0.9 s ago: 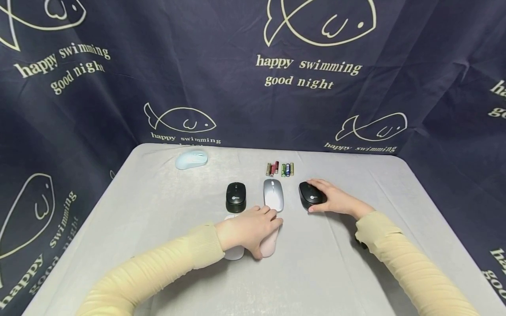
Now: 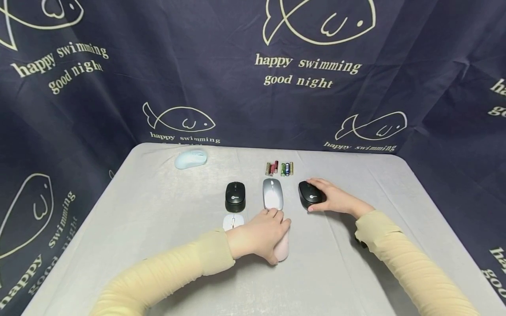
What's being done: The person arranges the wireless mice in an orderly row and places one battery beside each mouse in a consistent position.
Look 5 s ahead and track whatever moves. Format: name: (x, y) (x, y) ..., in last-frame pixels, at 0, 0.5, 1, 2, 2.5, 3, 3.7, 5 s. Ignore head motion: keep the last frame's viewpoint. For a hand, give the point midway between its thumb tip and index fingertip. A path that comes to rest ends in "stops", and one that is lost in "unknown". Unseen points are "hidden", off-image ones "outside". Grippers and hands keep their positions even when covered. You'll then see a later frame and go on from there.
left hand: (288, 243) (288, 244) (289, 245) (287, 243) (284, 235) (270, 214) (247, 192) (216, 165)

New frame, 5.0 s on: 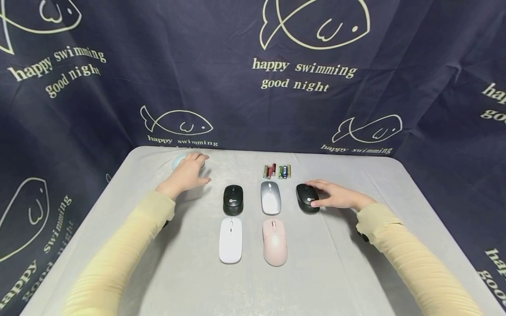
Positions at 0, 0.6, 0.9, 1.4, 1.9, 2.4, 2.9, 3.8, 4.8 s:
light blue wireless mouse: (188, 162) (188, 162) (188, 162) (192, 161) (192, 160) (192, 160) (193, 161) (194, 161) (199, 165)
left hand: (213, 168) (206, 163) (203, 160) (201, 160) (200, 159) (198, 161) (199, 161) (201, 161) (206, 163)

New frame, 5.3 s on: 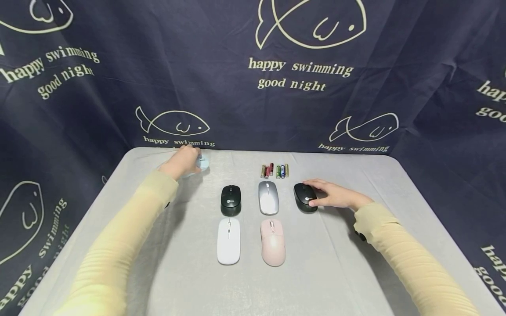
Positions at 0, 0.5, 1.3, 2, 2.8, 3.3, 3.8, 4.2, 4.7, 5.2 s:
light blue wireless mouse: (196, 165) (197, 164) (206, 166) (221, 170) (239, 178) (254, 185) (267, 195) (278, 201) (289, 208) (302, 218)
left hand: (203, 163) (205, 162) (215, 164) (227, 170) (247, 178) (260, 185) (274, 193) (284, 199) (297, 206) (311, 213)

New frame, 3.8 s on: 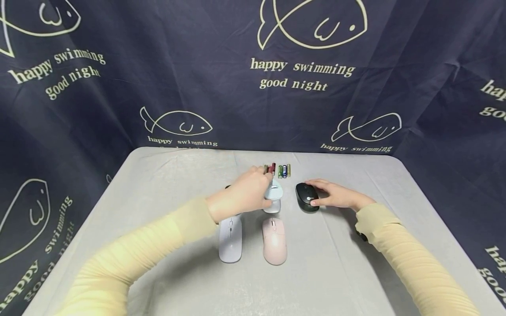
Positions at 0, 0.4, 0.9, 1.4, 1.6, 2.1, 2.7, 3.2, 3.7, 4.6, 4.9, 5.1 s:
light blue wireless mouse: (268, 194) (279, 200) (290, 207) (303, 217) (306, 221) (309, 224) (313, 232) (312, 238) stops
left hand: (275, 192) (286, 198) (298, 205) (312, 213) (316, 216) (321, 223) (326, 232) (328, 234) (326, 234) (328, 240) (323, 246) (320, 246)

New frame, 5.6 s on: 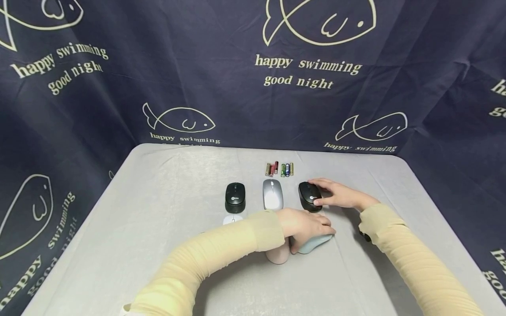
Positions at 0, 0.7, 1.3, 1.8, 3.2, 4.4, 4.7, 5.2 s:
light blue wireless mouse: (314, 239) (314, 239) (315, 241) (319, 242) (323, 242) stops
left hand: (320, 244) (320, 245) (322, 246) (326, 249) (335, 247) (337, 249) (336, 244) (328, 243)

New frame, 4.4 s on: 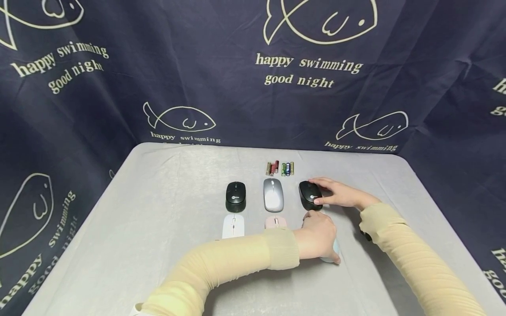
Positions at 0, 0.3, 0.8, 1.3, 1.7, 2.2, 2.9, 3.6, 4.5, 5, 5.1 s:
left hand: (338, 248) (336, 244) (329, 242) (323, 229) (317, 217) (312, 198) (294, 175) (278, 167) (274, 166) stops

